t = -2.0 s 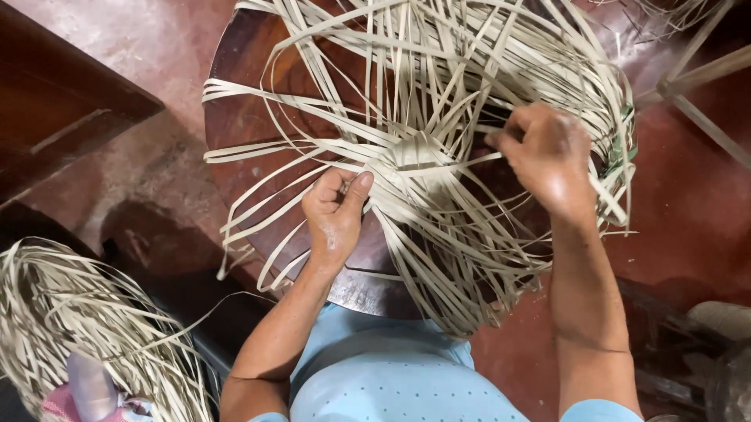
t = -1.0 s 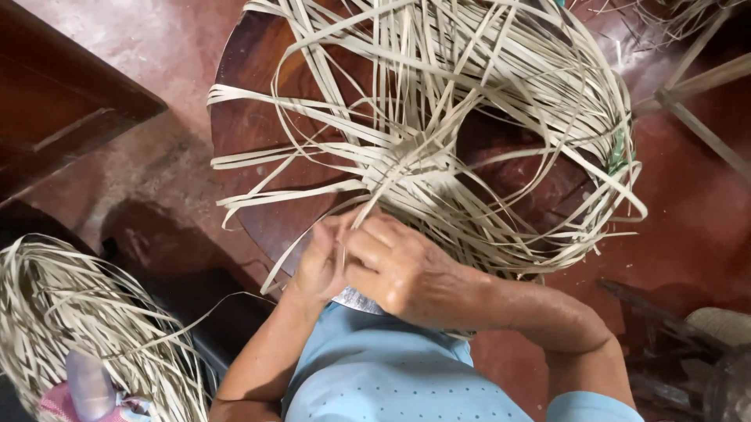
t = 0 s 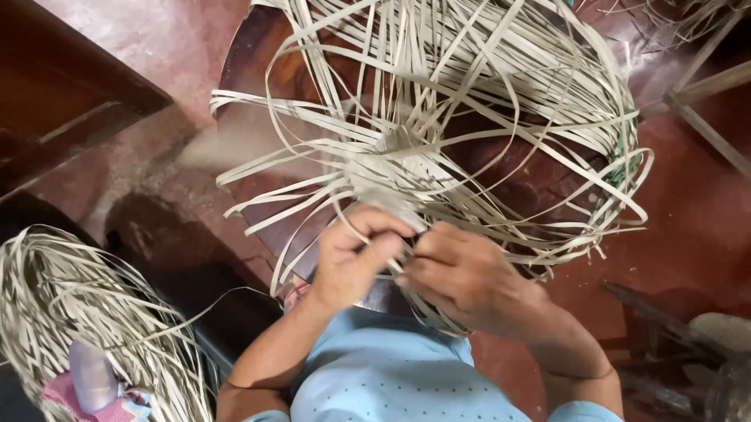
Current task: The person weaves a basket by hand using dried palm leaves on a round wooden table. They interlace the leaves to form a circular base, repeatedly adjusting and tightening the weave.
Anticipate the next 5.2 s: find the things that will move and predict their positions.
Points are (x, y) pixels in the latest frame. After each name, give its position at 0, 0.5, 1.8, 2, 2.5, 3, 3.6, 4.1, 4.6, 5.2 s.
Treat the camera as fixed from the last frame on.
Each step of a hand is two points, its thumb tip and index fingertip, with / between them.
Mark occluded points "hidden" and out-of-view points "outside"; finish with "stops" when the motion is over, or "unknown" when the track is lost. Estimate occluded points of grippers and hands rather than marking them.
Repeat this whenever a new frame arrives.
woven palm-leaf basket base with loose strands: (397, 166) (381, 175) (389, 172) (391, 170) (388, 169) (390, 168) (385, 168) (386, 163) (389, 172) (394, 168)
left hand: (402, 254)/(415, 218) (270, 224)/(303, 242) (336, 277)/(342, 272) (350, 252)/(350, 254) (378, 297)/(436, 276) (314, 225)/(323, 203) (328, 101)/(341, 112) (164, 90)/(185, 95) outside/(25, 126) (304, 131)/(304, 139)
right hand: (402, 274)/(405, 275) (499, 215)/(493, 214) (659, 245)/(646, 184) (437, 256)/(428, 258) (391, 355)/(420, 357) (607, 98)/(617, 139) (398, 212)/(411, 224) unknown

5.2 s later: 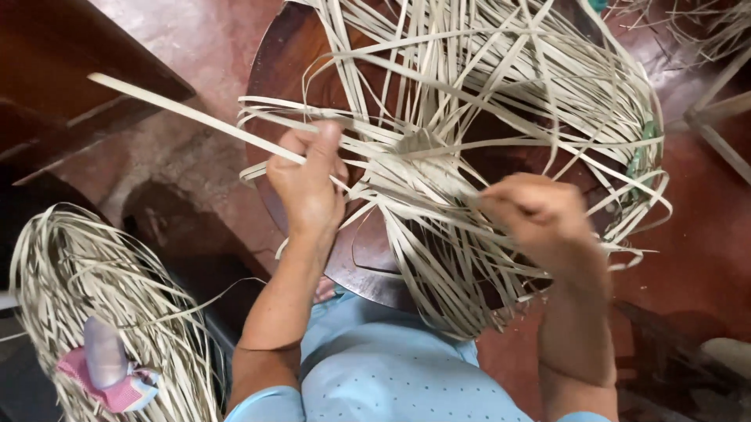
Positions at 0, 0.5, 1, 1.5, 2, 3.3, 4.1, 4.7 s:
left hand: (330, 123)/(330, 131) (110, 73)/(1, 133) (433, 216)/(449, 212) (418, 208)/(388, 175) (248, 111)/(270, 119) (154, 72)/(191, 94) (434, 194)/(438, 189) (371, 207)/(370, 186)
right hand: (476, 208)/(471, 207) (709, 184)/(715, 130) (497, 112)/(498, 67) (442, 174)/(438, 177) (539, 199)/(540, 199) (587, 231)/(576, 219) (412, 35)/(394, 44) (446, 15)/(433, 17)

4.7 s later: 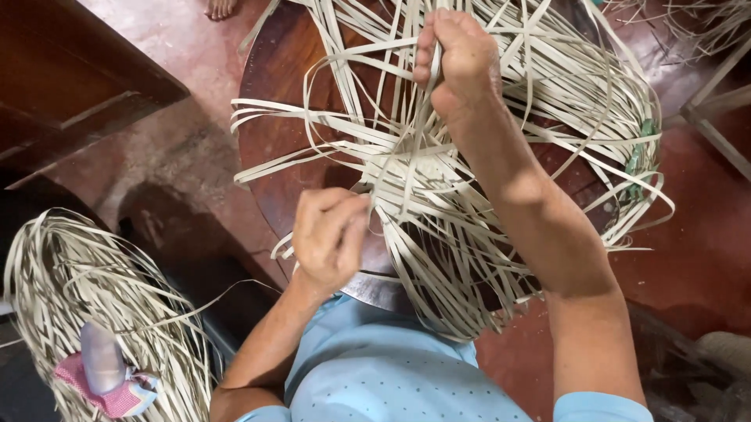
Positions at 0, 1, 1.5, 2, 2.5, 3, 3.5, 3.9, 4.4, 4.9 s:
woven palm-leaf basket base with loose strands: (413, 170) (417, 163) (400, 177) (406, 166) (399, 178) (398, 195) (404, 183) (406, 182) (407, 189) (412, 181)
left hand: (366, 214)/(364, 193) (350, 190)/(346, 187) (350, 176)/(349, 184) (350, 178)/(356, 179) (364, 175)/(363, 181) (365, 175)/(359, 185) (368, 169)/(373, 168) (367, 164)/(376, 167) (373, 164)/(383, 164) (376, 161)/(380, 171)
right hand: (440, 17)/(426, 19) outside (356, 155)/(360, 161) (417, 144)/(425, 139) (376, 156)/(374, 164) (367, 166)/(366, 179) (366, 153)/(369, 159) (369, 150)/(370, 155) (387, 170)/(386, 172) (406, 161)/(436, 173)

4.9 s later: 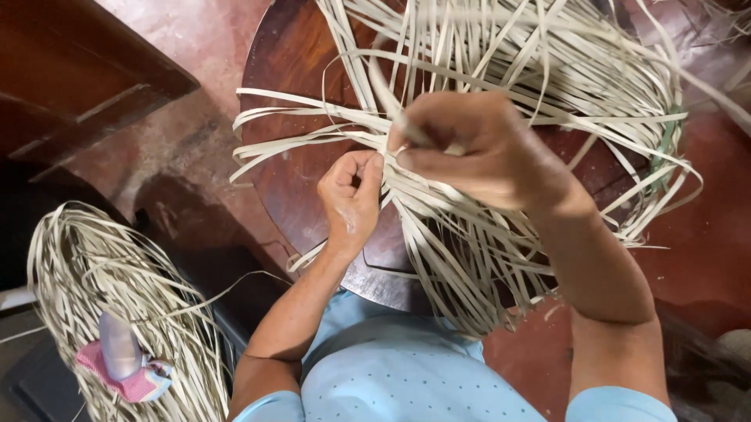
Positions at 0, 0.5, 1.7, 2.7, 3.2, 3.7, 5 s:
woven palm-leaf basket base with loose strands: (413, 178) (410, 175) (422, 174) (431, 164) (434, 163) (427, 164) (439, 181)
left hand: (377, 156)/(382, 166) (377, 155)/(381, 163) (380, 153)/(375, 177) (389, 158)/(385, 168) (391, 156)/(380, 169) (229, 75)/(229, 99) (360, 83)/(375, 94)
right hand: (404, 160)/(435, 173) (409, 171)/(410, 181) (386, 112)/(398, 136) (479, 202)/(501, 166) (409, 223)/(417, 178) (405, 216)/(408, 174) (430, 239)/(420, 217)

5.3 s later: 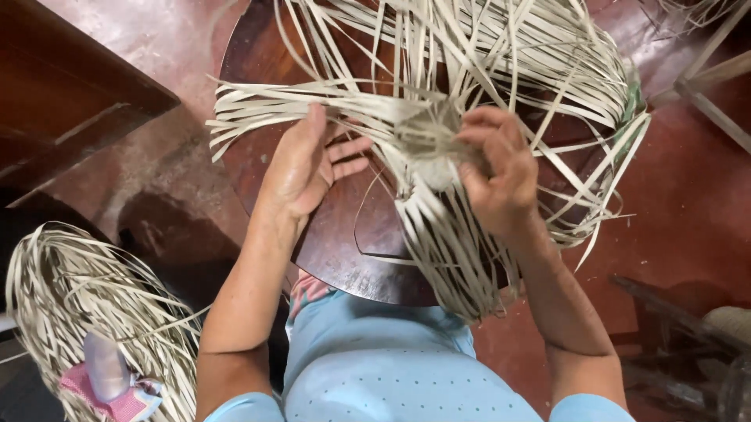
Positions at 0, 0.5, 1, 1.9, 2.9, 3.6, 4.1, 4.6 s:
woven palm-leaf basket base with loose strands: (432, 138) (453, 124) (420, 164) (406, 161) (402, 162) (410, 173) (407, 197) (410, 205)
left hand: (316, 103)/(341, 114) (387, 174)/(387, 160) (383, 112)/(353, 78) (356, 107)/(346, 97) (210, 48)/(109, 19) (423, 162)/(383, 158) (364, 187)/(351, 199) (333, 128)/(387, 161)
right hand: (461, 153)/(456, 144) (473, 121)/(481, 118) (395, 217)/(386, 207) (432, 189)/(461, 134) (454, 227)/(427, 195) (435, 242)/(457, 168) (412, 270)/(452, 176) (467, 228)/(458, 179)

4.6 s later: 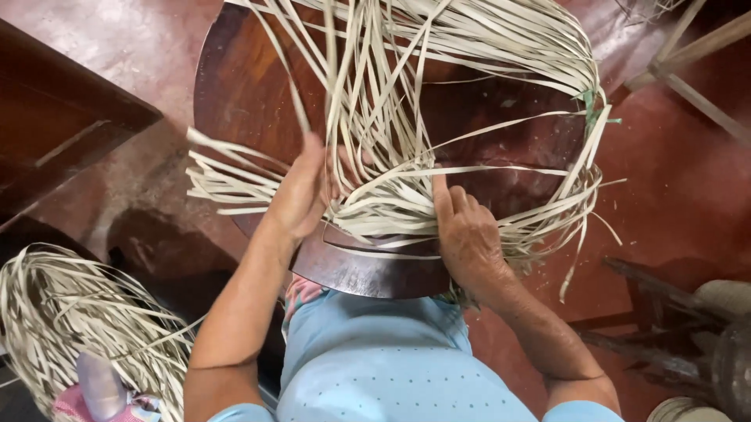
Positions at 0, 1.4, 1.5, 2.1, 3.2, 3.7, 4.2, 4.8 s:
woven palm-leaf basket base with loose strands: (393, 197) (402, 183) (400, 179) (406, 164) (402, 159) (396, 154) (386, 141) (382, 141)
left hand: (309, 124)/(366, 154) outside/(108, 10) (142, 57)/(65, 64) (354, 176)/(343, 169) (341, 144)/(340, 157) (363, 186)/(361, 163) (374, 162)/(351, 171) (351, 181)/(322, 154)
right hand: (452, 217)/(439, 169) (457, 211)/(446, 168) (458, 205)/(445, 163) (418, 235)/(445, 142) (414, 189)/(442, 107) (443, 154)/(405, 103) (419, 125)/(406, 124) (403, 144)/(415, 76)

